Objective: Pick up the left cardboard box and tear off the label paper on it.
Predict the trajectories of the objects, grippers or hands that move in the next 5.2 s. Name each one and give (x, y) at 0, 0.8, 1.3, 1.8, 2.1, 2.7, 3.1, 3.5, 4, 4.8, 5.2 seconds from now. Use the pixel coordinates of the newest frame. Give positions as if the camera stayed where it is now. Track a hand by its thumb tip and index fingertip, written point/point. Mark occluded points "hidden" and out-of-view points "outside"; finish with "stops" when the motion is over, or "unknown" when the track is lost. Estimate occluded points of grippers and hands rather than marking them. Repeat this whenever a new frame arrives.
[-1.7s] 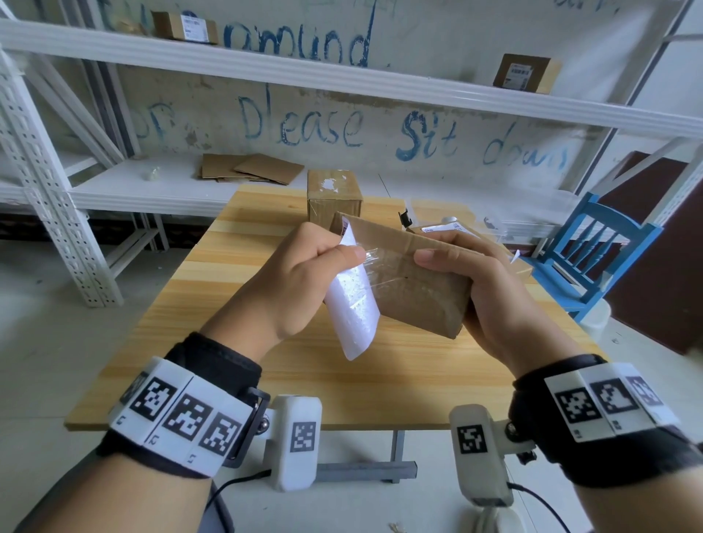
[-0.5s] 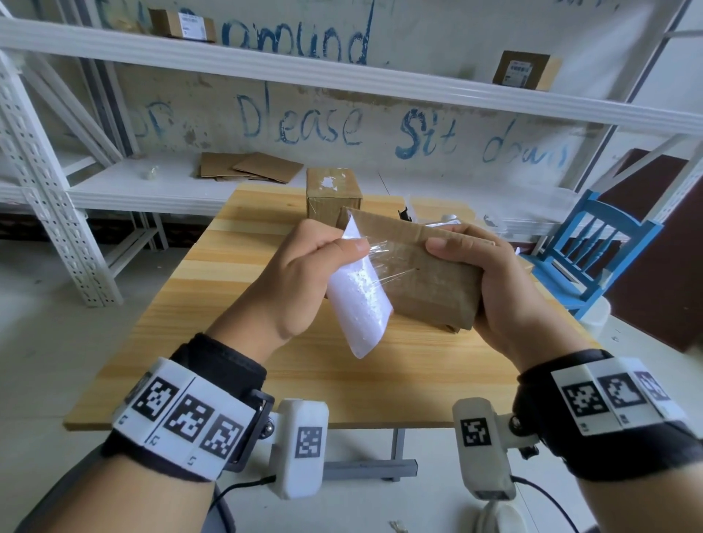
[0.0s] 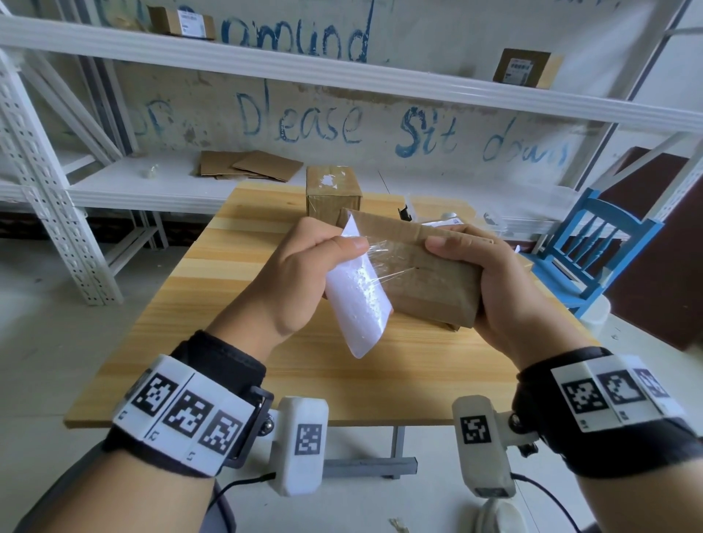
small taped cardboard box: (412, 269) (408, 264) (391, 256) (411, 257) (413, 258) (401, 255) stops
white label paper: (358, 292) (353, 287) (350, 288) (372, 296) (373, 297) (356, 291) (355, 290) (359, 287) stops
left hand: (356, 233)/(348, 249) (358, 230)/(341, 250) (364, 240)/(310, 267) (385, 249)/(338, 280) (386, 250)/(342, 288) (368, 234)/(349, 240) (357, 235)/(341, 252) (368, 234)/(343, 257) (371, 231)/(346, 256) (363, 228)/(353, 241) (373, 228)/(327, 271)
right hand: (433, 242)/(417, 237) (423, 237)/(434, 200) (394, 240)/(399, 217) (386, 244)/(424, 223) (385, 252)/(426, 224) (381, 296)/(411, 223) (391, 294)/(410, 220) (396, 293)/(414, 219) (398, 291)/(417, 220) (391, 291)/(413, 226) (391, 291)/(410, 228)

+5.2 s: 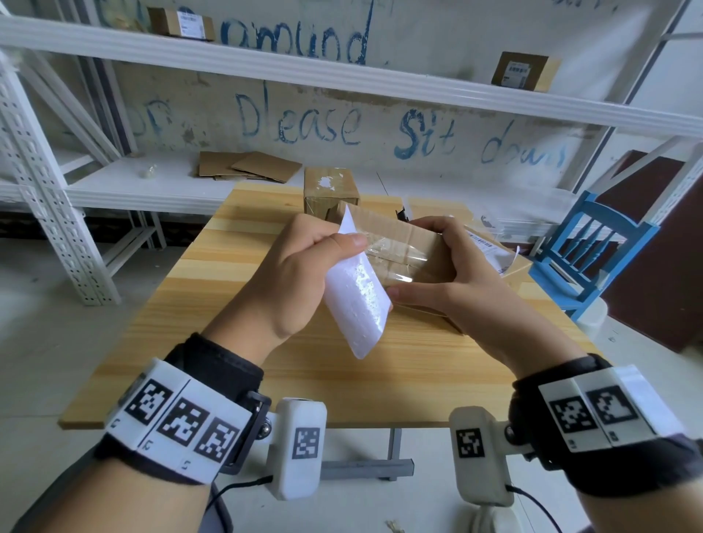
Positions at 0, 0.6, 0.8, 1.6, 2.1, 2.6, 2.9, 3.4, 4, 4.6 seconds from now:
left hand: (368, 231)/(323, 273) (369, 225)/(331, 277) (372, 226)/(333, 271) (357, 229)/(345, 252) (351, 226)/(344, 237) (352, 226)/(342, 234) (349, 225)/(342, 234) (348, 224)/(337, 231) (348, 221)/(340, 229) (356, 220)/(340, 229)

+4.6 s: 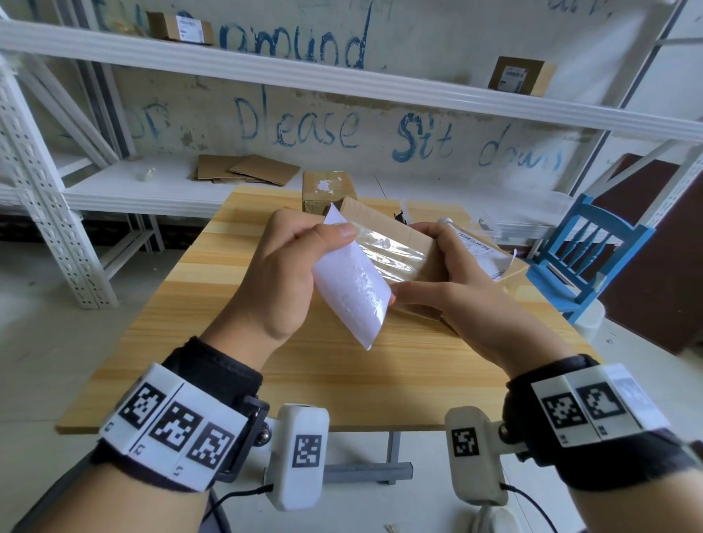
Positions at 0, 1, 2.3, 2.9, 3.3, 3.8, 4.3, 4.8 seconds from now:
small taped cardboard box: (392, 256) (387, 251) (380, 252) (382, 251) (379, 252) (379, 254) (378, 256) (373, 264)
white label paper: (351, 279) (342, 270) (337, 266) (338, 265) (337, 264) (335, 262) (334, 258) (329, 255)
left hand: (354, 225)/(338, 233) (335, 201)/(339, 231) (332, 208)/(323, 223) (326, 207)/(318, 228) (324, 208)/(315, 230) (326, 211)/(316, 232) (324, 204)/(323, 229) (325, 205)/(316, 219)
right hand: (386, 295)/(399, 237) (381, 294)/(393, 234) (381, 297)/(387, 238) (386, 297)/(388, 237) (384, 298)/(386, 241) (384, 297)/(386, 246) (382, 298)/(383, 248) (372, 322)/(380, 250)

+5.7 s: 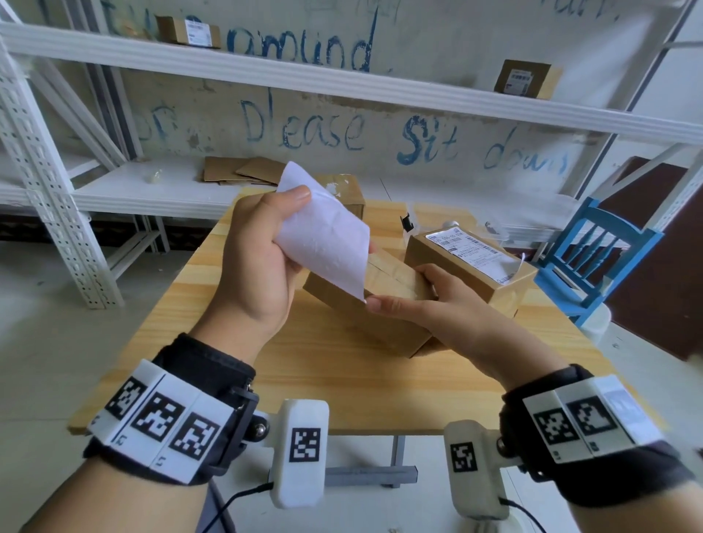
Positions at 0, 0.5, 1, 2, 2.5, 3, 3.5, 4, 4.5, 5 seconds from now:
small taped cardboard box: (373, 300) (379, 313) (369, 317) stops
white label paper: (324, 232) (304, 221) (312, 224) (349, 266) (367, 268) (377, 256) (388, 246) (426, 228) (476, 177) (483, 177)
left hand: (306, 193)/(335, 214) (280, 181)/(298, 187) (286, 185)/(300, 189) (332, 223)/(346, 234) (359, 225)/(367, 242) (373, 222)/(388, 243) (384, 220)/(393, 231) (363, 224)/(367, 236) (352, 217)/(362, 234) (327, 200)/(356, 238)
right hand: (367, 306)/(391, 280) (362, 310)/(412, 306) (383, 353)/(407, 311) (402, 280)/(416, 305) (404, 258)/(393, 279) (411, 257)/(411, 262) (416, 250)/(413, 255) (456, 231)/(448, 238) (504, 201)/(505, 203) (508, 191)/(512, 189)

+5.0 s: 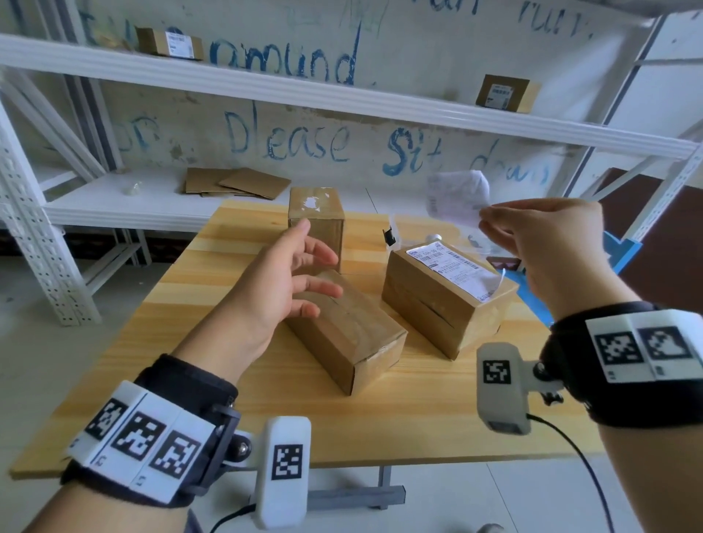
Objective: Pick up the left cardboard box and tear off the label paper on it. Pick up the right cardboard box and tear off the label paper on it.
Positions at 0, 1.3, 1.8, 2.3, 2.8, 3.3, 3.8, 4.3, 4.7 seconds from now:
small taped cardboard box: (347, 331) (347, 331) (347, 331) (347, 331) (347, 331) (347, 331) (325, 315) (317, 350) (317, 350)
white label paper: (458, 198) (435, 211) (429, 206) (414, 238) (414, 238) (414, 238) hidden hidden hidden
larger cardboard box: (448, 297) (448, 297) (448, 297) (448, 297) (448, 297) (444, 297) (429, 291) (390, 280) (380, 271)
printed shipping label: (455, 269) (455, 269) (455, 269) (455, 269) (455, 269) (453, 270) (446, 263) (407, 244) (391, 235)
left hand: (302, 221)/(332, 259) (302, 233)/(314, 250) (305, 250)/(318, 256) (307, 253)/(318, 259) (320, 258)/(331, 264) (356, 308)/(358, 286) (338, 361)/(359, 290) (370, 274)/(340, 233) (400, 341)/(367, 225)
right hand: (485, 210)/(489, 208) (474, 191)/(478, 180) (477, 198)/(474, 182) (479, 200)/(475, 194) (426, 238)/(462, 246) (418, 267)/(457, 258) (412, 250)/(444, 265) (377, 234)/(425, 266) (369, 227)/(393, 263)

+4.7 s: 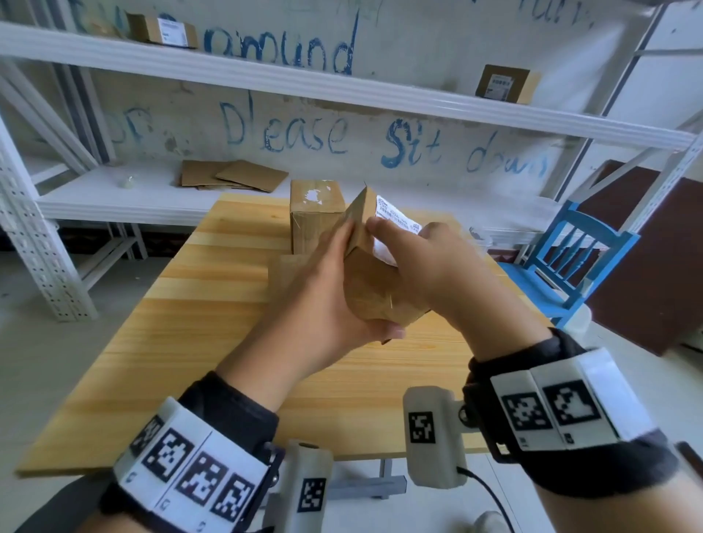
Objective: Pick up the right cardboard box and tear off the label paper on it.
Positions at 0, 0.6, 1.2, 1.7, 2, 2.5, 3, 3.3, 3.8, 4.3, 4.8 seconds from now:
larger cardboard box: (384, 264) (358, 238) (349, 232) (352, 241) (360, 245) (366, 257) stops
printed shipping label: (394, 227) (374, 203) (355, 197) (356, 204) (364, 211) (369, 221) stops
left hand: (407, 335)/(372, 217) (384, 312)/(330, 193) (403, 291)/(301, 185) (383, 294)/(311, 196) (392, 300)/(322, 192) (393, 311)/(333, 197) stops
right hand: (374, 219)/(398, 255) (358, 215)/(380, 252) (354, 215)/(364, 224) (359, 214)/(361, 208) (371, 224)/(363, 222) (379, 235)/(375, 228) (379, 230)/(377, 223) (380, 227)/(378, 227) (386, 222)/(380, 223) (387, 222)/(372, 223) (391, 214)/(377, 211)

